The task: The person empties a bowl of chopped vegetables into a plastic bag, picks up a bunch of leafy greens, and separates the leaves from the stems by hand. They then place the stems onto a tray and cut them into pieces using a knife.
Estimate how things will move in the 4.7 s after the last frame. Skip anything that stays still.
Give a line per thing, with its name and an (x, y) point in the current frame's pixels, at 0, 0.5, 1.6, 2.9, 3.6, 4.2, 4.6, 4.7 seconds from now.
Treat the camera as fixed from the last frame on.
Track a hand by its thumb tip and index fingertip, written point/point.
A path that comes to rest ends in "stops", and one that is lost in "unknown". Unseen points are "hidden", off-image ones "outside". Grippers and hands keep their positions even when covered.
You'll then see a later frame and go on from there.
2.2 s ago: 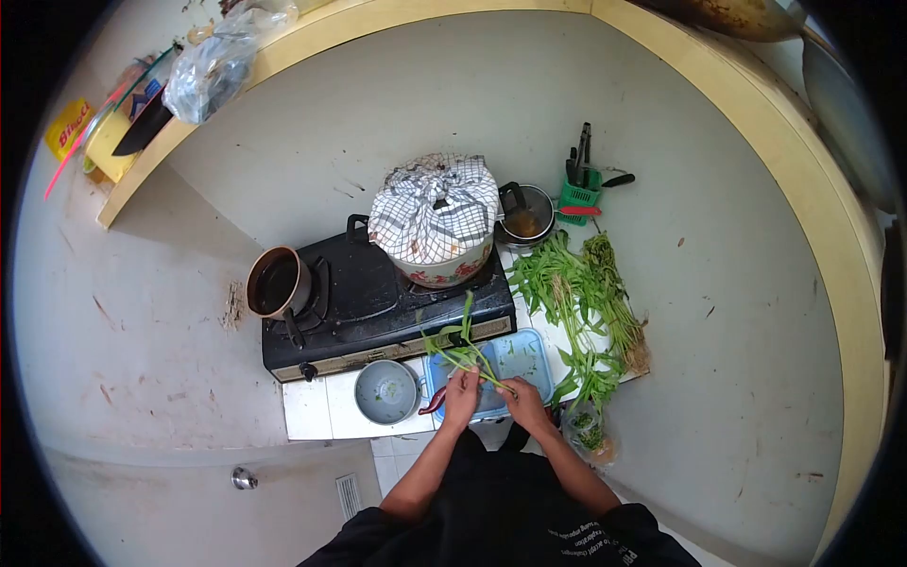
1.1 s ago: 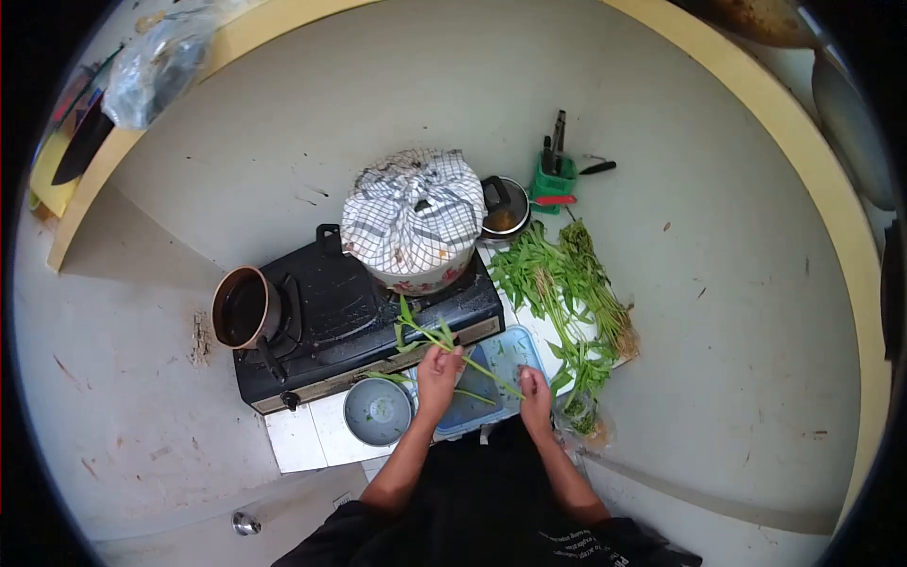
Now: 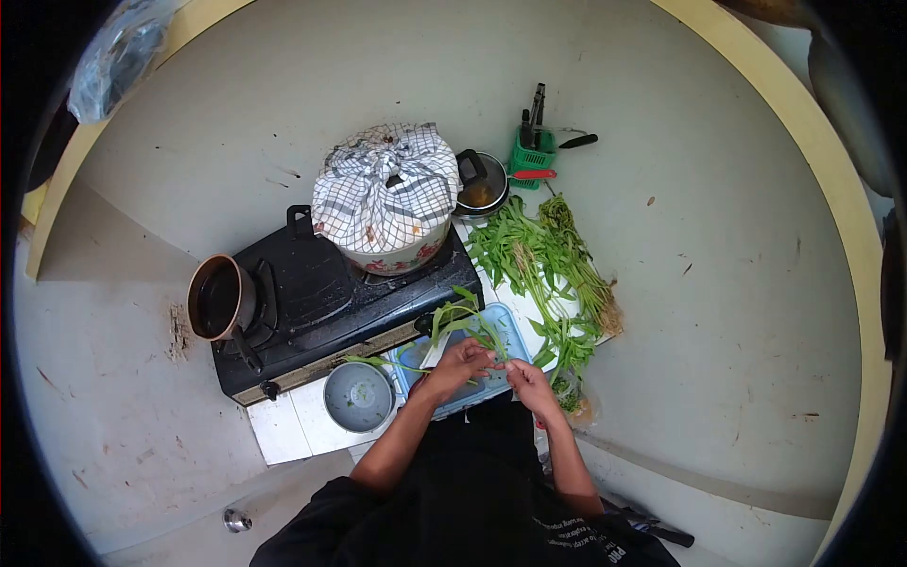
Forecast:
water spinach stalk: (495, 344) (504, 348) (498, 357) (517, 336) (531, 345) (526, 347) (519, 345) (516, 348)
left hand: (493, 354)/(492, 353) (499, 362)/(498, 363) (493, 361)/(490, 358) (500, 339)/(501, 329) (477, 326)/(478, 321) (502, 333)/(502, 313) (496, 333)/(497, 327) (488, 329)/(489, 323)
right hand: (507, 365)/(496, 370) (515, 370)/(505, 376) (518, 369)/(520, 370) (531, 371)/(532, 366) (546, 375)/(549, 370) stops

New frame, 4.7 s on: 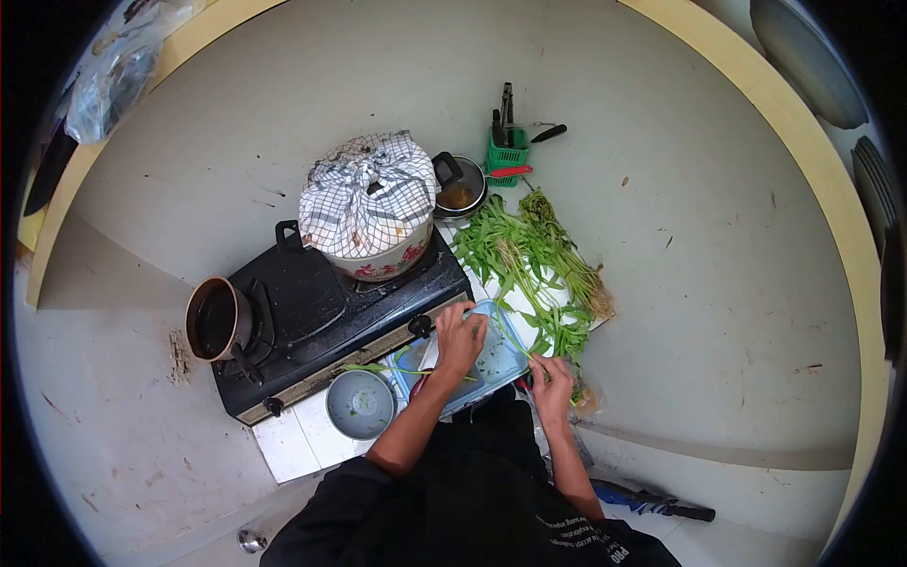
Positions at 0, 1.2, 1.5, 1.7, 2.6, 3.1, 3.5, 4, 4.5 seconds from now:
water spinach stalk: (509, 337) (506, 340) (550, 328) (550, 327) (521, 331) (509, 335) (550, 335) (523, 338) (515, 337)
left hand: (480, 322)/(480, 316) (470, 318)/(467, 313) (462, 317)/(462, 317) (480, 322)/(480, 315) (497, 318)/(496, 313) (485, 315)/(481, 314) (486, 316)/(483, 305) (497, 314)/(499, 305) (477, 303)/(475, 300)
right hand: (537, 362)/(538, 355) (536, 364)/(535, 360) (574, 361)/(571, 358) (573, 357)/(570, 357) (548, 360)/(540, 364) (540, 362)/(534, 366) (560, 362)/(553, 366) (551, 365)/(544, 369) (545, 364)/(538, 370)

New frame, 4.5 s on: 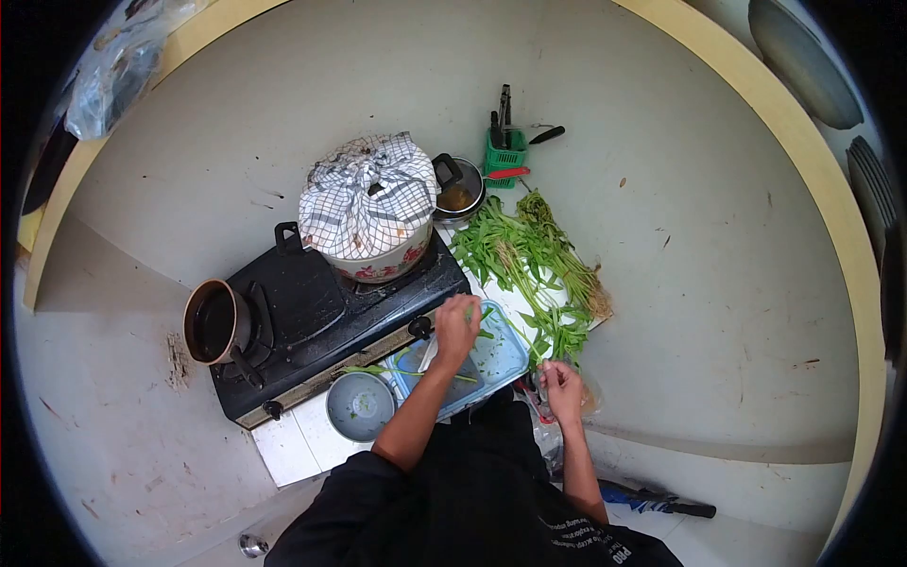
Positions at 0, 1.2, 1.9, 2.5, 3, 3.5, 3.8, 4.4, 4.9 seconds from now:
water spinach stalk: (519, 336) (414, 366) (378, 369) (383, 375) stops
water spinach stalk: (410, 373) (410, 373) (429, 364) (462, 352) (483, 363) (492, 362) (492, 366) (508, 360) (506, 358)
left hand: (477, 304)/(475, 300) (399, 371)/(398, 369) (370, 374)/(371, 370) (410, 349)/(410, 343) (462, 356)/(460, 351) (478, 362)/(480, 357) (466, 347)/(463, 342) (482, 323)/(483, 312) (489, 341)/(489, 331)
right hand: (546, 364)/(539, 370) (465, 372)/(474, 351) (474, 382)/(471, 377) (499, 378)/(496, 373) (494, 384)/(494, 371) (492, 364)/(500, 352) (490, 368)/(489, 365) (508, 363)/(511, 361) (504, 364)/(509, 361)

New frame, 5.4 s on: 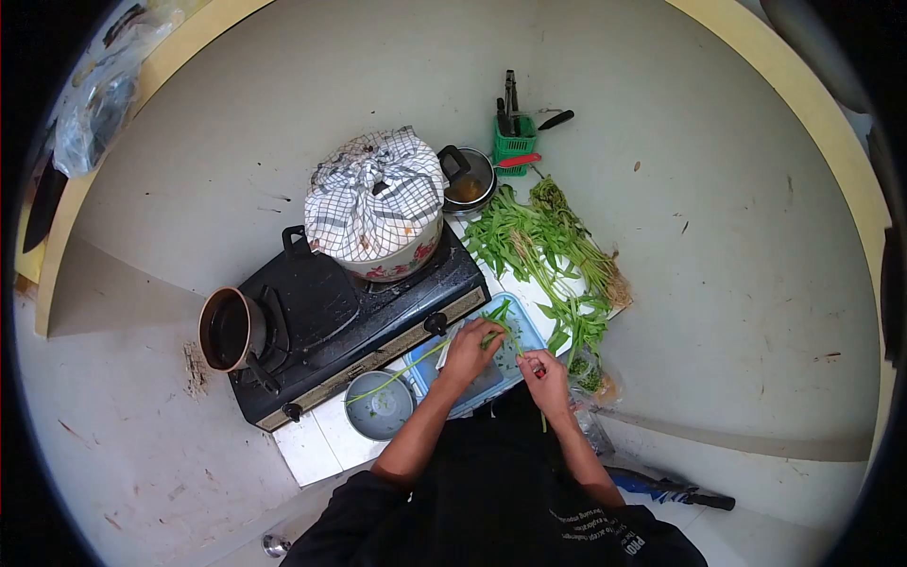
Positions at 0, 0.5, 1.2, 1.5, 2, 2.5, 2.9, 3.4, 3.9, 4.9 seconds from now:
water spinach stalk: (522, 356) (522, 358) (528, 361) (523, 363) (522, 368) (508, 370) (510, 372) (412, 369) (396, 376) (412, 383)
left hand: (503, 339)/(500, 332) (503, 337)/(500, 332) (503, 330)/(503, 309) (508, 342)/(509, 334) (487, 321)/(484, 314) (483, 322)/(482, 316) (497, 349)/(497, 341) (390, 379)/(391, 383) (360, 396)/(356, 397) (393, 341)/(394, 334)
right hand: (520, 361)/(525, 358) (519, 361)/(524, 356) (525, 363)/(532, 360) (521, 367)/(528, 365) (521, 368)/(527, 368) (510, 374)/(511, 367) (512, 378)/(514, 369) (516, 365)/(522, 351) (554, 289)/(559, 278) (561, 278)/(558, 276)

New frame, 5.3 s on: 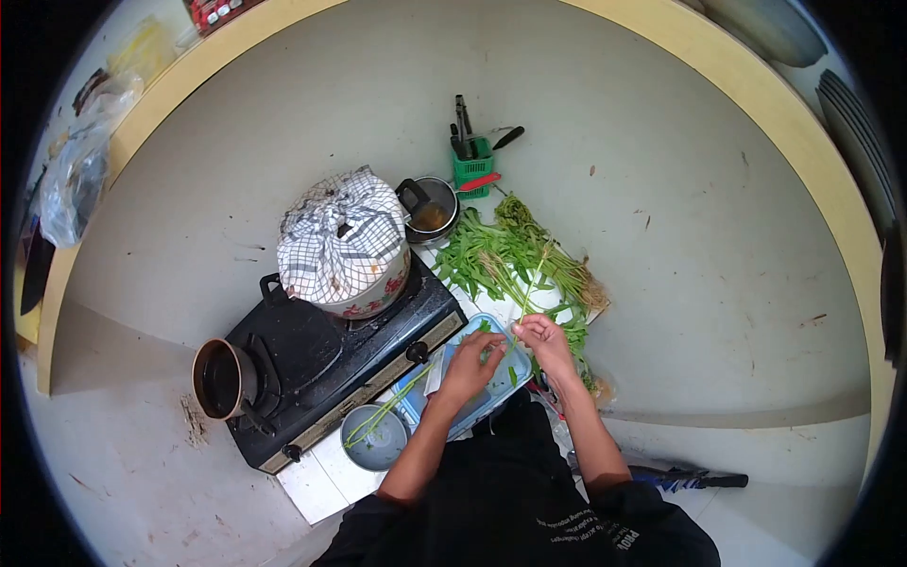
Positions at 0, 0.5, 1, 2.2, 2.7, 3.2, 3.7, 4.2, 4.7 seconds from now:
water spinach stalk with root: (526, 302) (554, 312) (567, 320) (577, 316) (562, 321) (587, 309) (579, 320) (568, 329) (574, 319)
left hand: (503, 348)/(502, 339) (482, 356)/(479, 353) (500, 347)/(498, 340) (494, 335)/(487, 340) (516, 356)/(516, 351) (490, 368)/(493, 364) (512, 350)/(514, 333) (516, 352)/(517, 353) (486, 342)/(484, 338)
right hand: (515, 329)/(517, 324) (522, 334)/(527, 331) (540, 325)/(548, 324) (558, 315)/(566, 317) (546, 317)/(556, 322) (572, 303)/(580, 308) (566, 308)/(569, 315) (558, 312)/(564, 318) (559, 313)/(565, 317)

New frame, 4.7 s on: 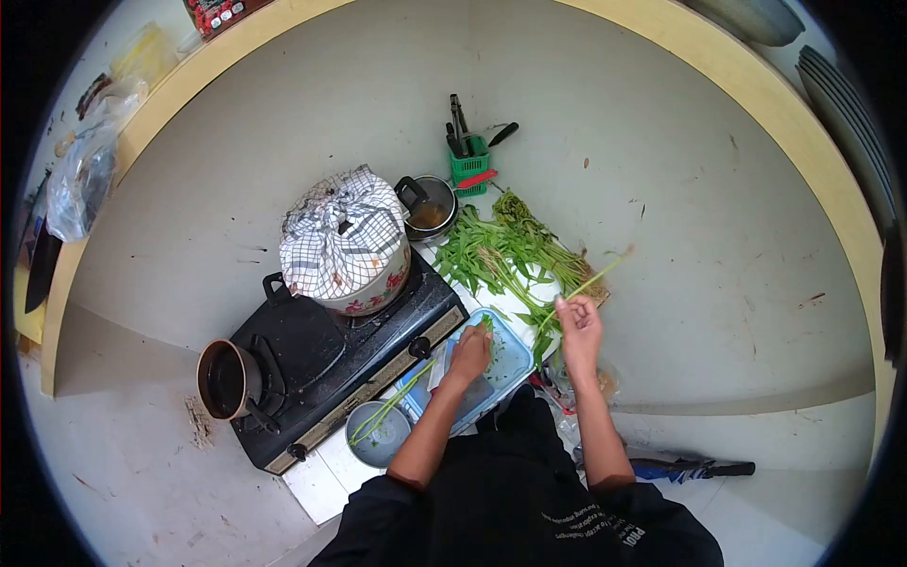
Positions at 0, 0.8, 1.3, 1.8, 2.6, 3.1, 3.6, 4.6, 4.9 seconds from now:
water spinach stalk with root: (570, 298) (421, 362) (398, 394) stops
water spinach stalk with root: hidden (539, 309) (534, 306) (529, 300) (562, 249) (523, 315) (522, 324) (542, 321) (539, 323)
left hand: (488, 334)/(485, 332) (418, 364)/(417, 363) (390, 397)/(391, 393) (399, 397)/(395, 386) (409, 379)/(398, 364) (485, 346)/(482, 336) (489, 350)/(486, 344) (504, 343)/(500, 340) (504, 351)/(500, 347)
right hand: (558, 301)/(564, 305) (505, 340)/(507, 335) (530, 311)/(535, 302) (527, 306)/(530, 303) (538, 261)/(542, 255) (499, 336)/(501, 328) (503, 340)/(501, 334) (528, 327)/(529, 326) (524, 329)/(525, 328)

